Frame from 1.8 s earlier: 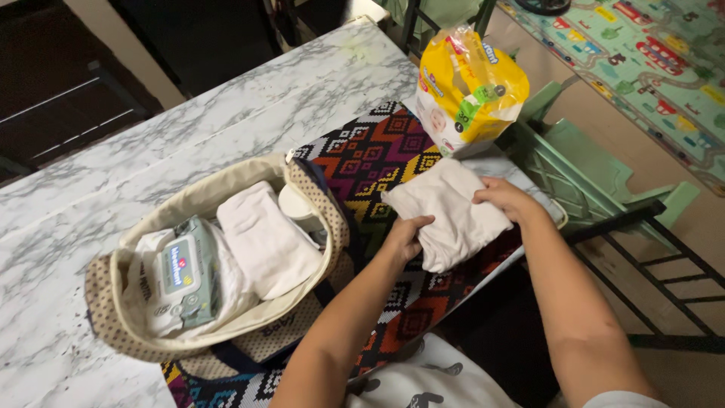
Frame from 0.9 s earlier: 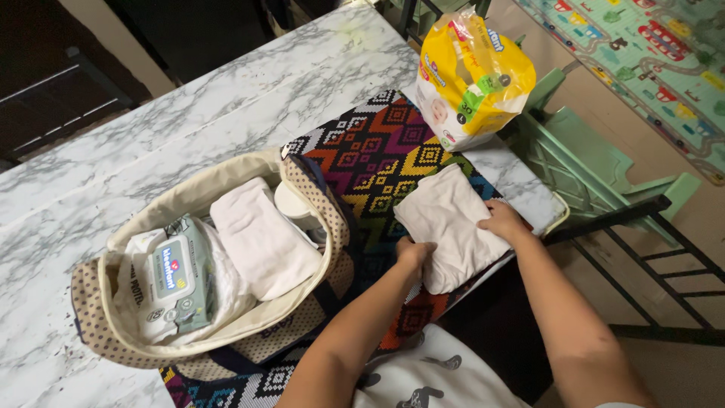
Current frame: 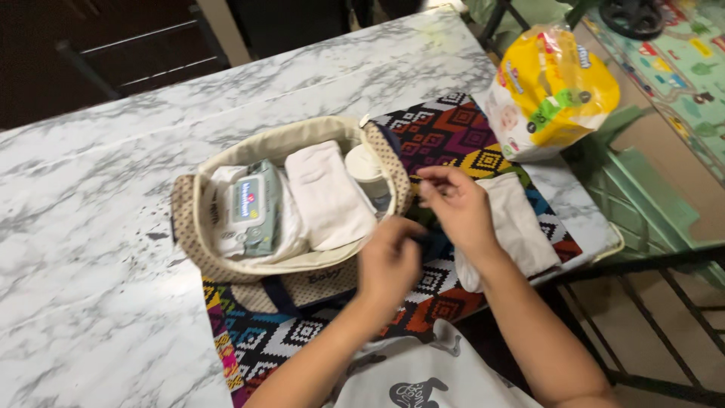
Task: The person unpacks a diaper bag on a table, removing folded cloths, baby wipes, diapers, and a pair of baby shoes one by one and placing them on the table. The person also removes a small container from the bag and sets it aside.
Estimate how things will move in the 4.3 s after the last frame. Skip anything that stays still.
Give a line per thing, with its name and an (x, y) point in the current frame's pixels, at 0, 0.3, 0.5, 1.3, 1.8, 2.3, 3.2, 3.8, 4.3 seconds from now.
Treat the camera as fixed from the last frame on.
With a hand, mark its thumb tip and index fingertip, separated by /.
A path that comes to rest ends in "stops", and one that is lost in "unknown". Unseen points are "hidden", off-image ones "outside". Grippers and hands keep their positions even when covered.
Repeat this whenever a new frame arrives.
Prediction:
white folded cloth with green trim: (327, 195) (327, 195) (327, 195) (324, 198) (318, 200) (329, 209) (300, 211) (301, 220) (354, 218)
left hand: (404, 243)/(415, 234) (308, 223)/(297, 209) (307, 236)/(300, 229) (337, 216)/(317, 222) (308, 222)/(293, 211) (266, 211)/(301, 206) (262, 240)/(245, 200) (258, 243)/(243, 208) (305, 240)/(290, 202)
right hand: (425, 188)/(423, 174) (340, 217)/(336, 200) (338, 221)/(339, 203) (348, 221)/(360, 206) (334, 207)/(336, 201) (328, 220)/(318, 195) (346, 213)/(325, 183) (353, 216)/(335, 194) (412, 215)/(392, 188)

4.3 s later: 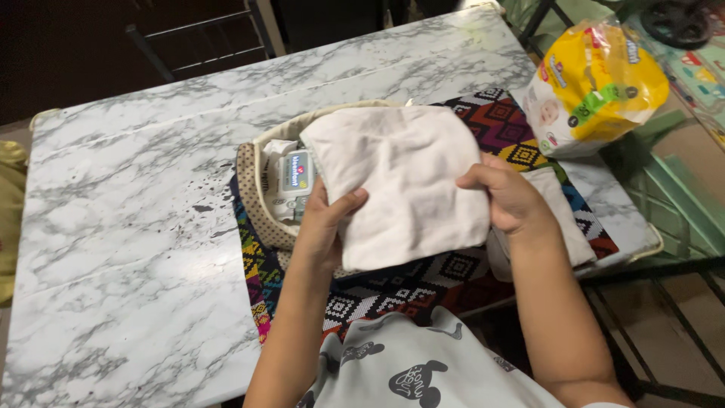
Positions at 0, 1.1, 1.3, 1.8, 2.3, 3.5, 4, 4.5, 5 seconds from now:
white folded cloth with green trim: (402, 185) (547, 193) (550, 201) (537, 216) (531, 215) (533, 225) stops
left hand: (364, 194)/(348, 160) (516, 195)/(501, 167) (521, 206)/(499, 179) (517, 232)/(499, 212) (514, 235)/(486, 211) (484, 252)/(484, 235) (293, 185)/(292, 171) (270, 196)/(261, 187) (271, 190)/(266, 190)
right hand: (463, 180)/(443, 155) (603, 198)/(587, 176) (600, 200)/(585, 184) (576, 212)/(565, 202) (564, 215)/(561, 197) (492, 199)/(514, 179) (350, 188)/(344, 173) (312, 196)/(315, 189) (305, 191)/(304, 191)

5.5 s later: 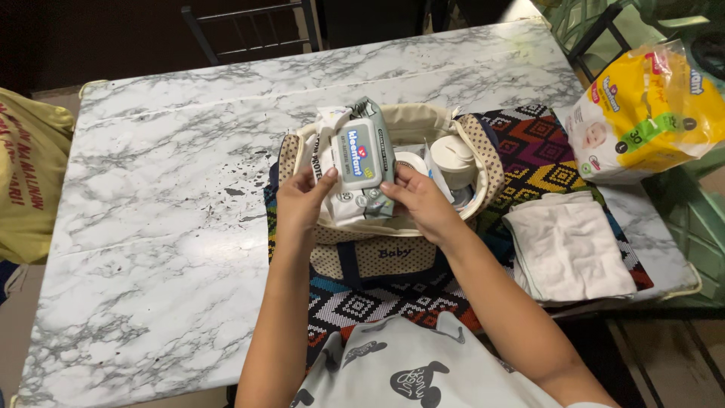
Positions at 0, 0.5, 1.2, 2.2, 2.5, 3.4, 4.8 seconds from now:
pack of baby wipes: (352, 162) (372, 174) (497, 212) (544, 243) (516, 245) (492, 254) (485, 258)
white disposable diaper: (373, 183) (373, 183) (373, 183) (373, 183) (373, 183) (373, 183) (352, 176)
left hand: (334, 174)/(326, 172) (364, 190)/(360, 177) (474, 188)/(477, 184) (527, 269)/(526, 274) (503, 272)/(503, 275) (489, 283)/(484, 287) (327, 196)/(322, 181)
right hand: (384, 185)/(373, 174) (406, 205)/(393, 187) (512, 223)/(503, 207) (553, 233)/(554, 224) (518, 239)/(525, 229) (505, 249)/(515, 233) (372, 191)/(383, 172)

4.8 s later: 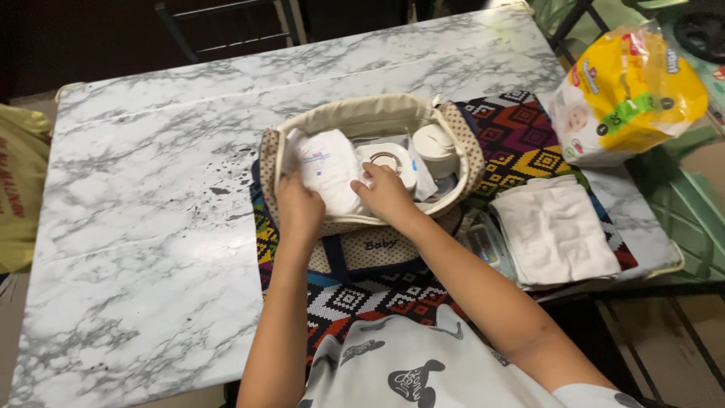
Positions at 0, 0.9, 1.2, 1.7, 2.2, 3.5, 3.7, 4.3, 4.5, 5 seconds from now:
beige polka-dot diaper bag: (368, 190) (366, 186) (336, 186) (273, 190) stops
white disposable diaper: (327, 170) (280, 163) (280, 163) (280, 163) (198, 168) (218, 156) (228, 139) (474, 188) (468, 218) (440, 239)
left hand: (309, 192)/(302, 176) (265, 170)/(267, 176) (227, 165)/(233, 176) (160, 178)/(158, 184) (220, 189)/(211, 173) (217, 175)/(205, 177) (227, 162)/(202, 154) (439, 202)/(438, 192) (435, 227)/(434, 221) (409, 250)/(407, 245)
right hand: (353, 184)/(364, 165) (459, 138)/(469, 137) (438, 137)/(440, 129) (365, 135)/(371, 132) (263, 175)/(272, 163) (272, 161)/(279, 153) (297, 143)/(302, 132) (498, 190)/(497, 181) (488, 219)/(488, 214) (477, 234)/(477, 230)

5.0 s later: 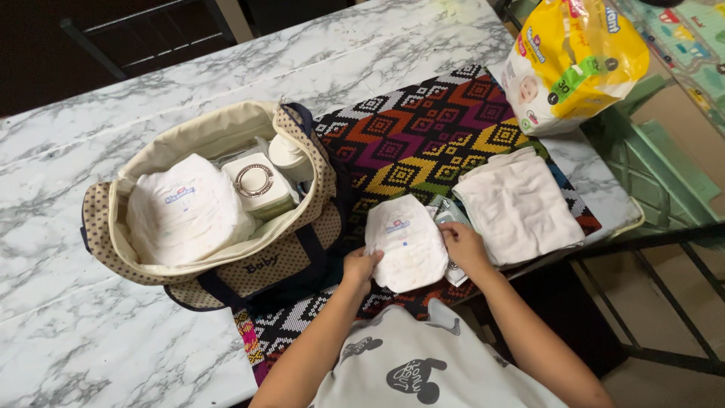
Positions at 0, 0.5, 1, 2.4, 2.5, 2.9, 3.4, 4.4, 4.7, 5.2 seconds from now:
white disposable diaper: (406, 241) (389, 258) (384, 263) (349, 277) (349, 277) (349, 277) (349, 277) (349, 277) hidden hidden
white disposable diaper: (187, 209) (187, 209) (187, 209) (184, 206) (183, 204) (179, 187) (190, 152) (383, 232) (384, 255) (383, 256)
left hand: (381, 253)/(379, 247) (366, 265)/(360, 263) (362, 271)/(350, 273) (150, 229)/(155, 228) (152, 229)/(156, 230) (133, 208)/(134, 213) (168, 190)/(149, 178) (361, 244)/(361, 242) (360, 263)/(352, 267) (361, 264)/(351, 265)
right hand: (444, 229)/(444, 224) (412, 257)/(420, 244) (396, 247)/(407, 226) (214, 200)/(222, 189) (210, 198)/(217, 187) (217, 176)/(223, 168) (260, 147)/(269, 138) (418, 220)/(421, 202) (412, 249)/(415, 231) (409, 252)/(414, 234)

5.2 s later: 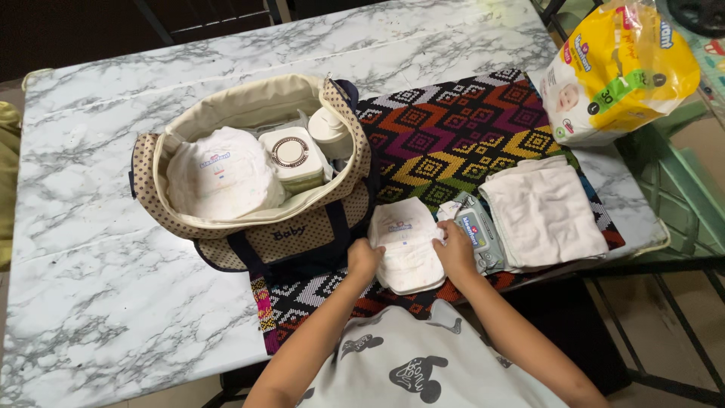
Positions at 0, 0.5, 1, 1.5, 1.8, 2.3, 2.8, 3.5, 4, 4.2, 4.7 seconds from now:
white disposable diaper with red mark: (223, 173) (223, 173) (223, 173) (238, 168) (236, 169) (235, 165) (252, 132) (342, 133) (412, 207) (417, 232) (411, 245)
left hand: (383, 249)/(372, 249) (386, 252)/(369, 253) (315, 204)/(315, 206) (230, 172)/(207, 160) (218, 182)/(212, 179) (208, 178)/(209, 176) (219, 137)/(203, 139) (309, 142)/(292, 140) (382, 219)/(373, 214) (392, 241)/(382, 238) (386, 253)/(377, 250)
right hand: (434, 242)/(440, 225) (434, 241)/(443, 220) (354, 171)/(355, 154) (263, 180)/(271, 148) (263, 175)/(273, 160) (265, 160)/(275, 157) (300, 135)/(290, 128) (391, 133)/(389, 125) (450, 210)/(447, 204) (450, 230)/(449, 225) (440, 243)/(438, 239)

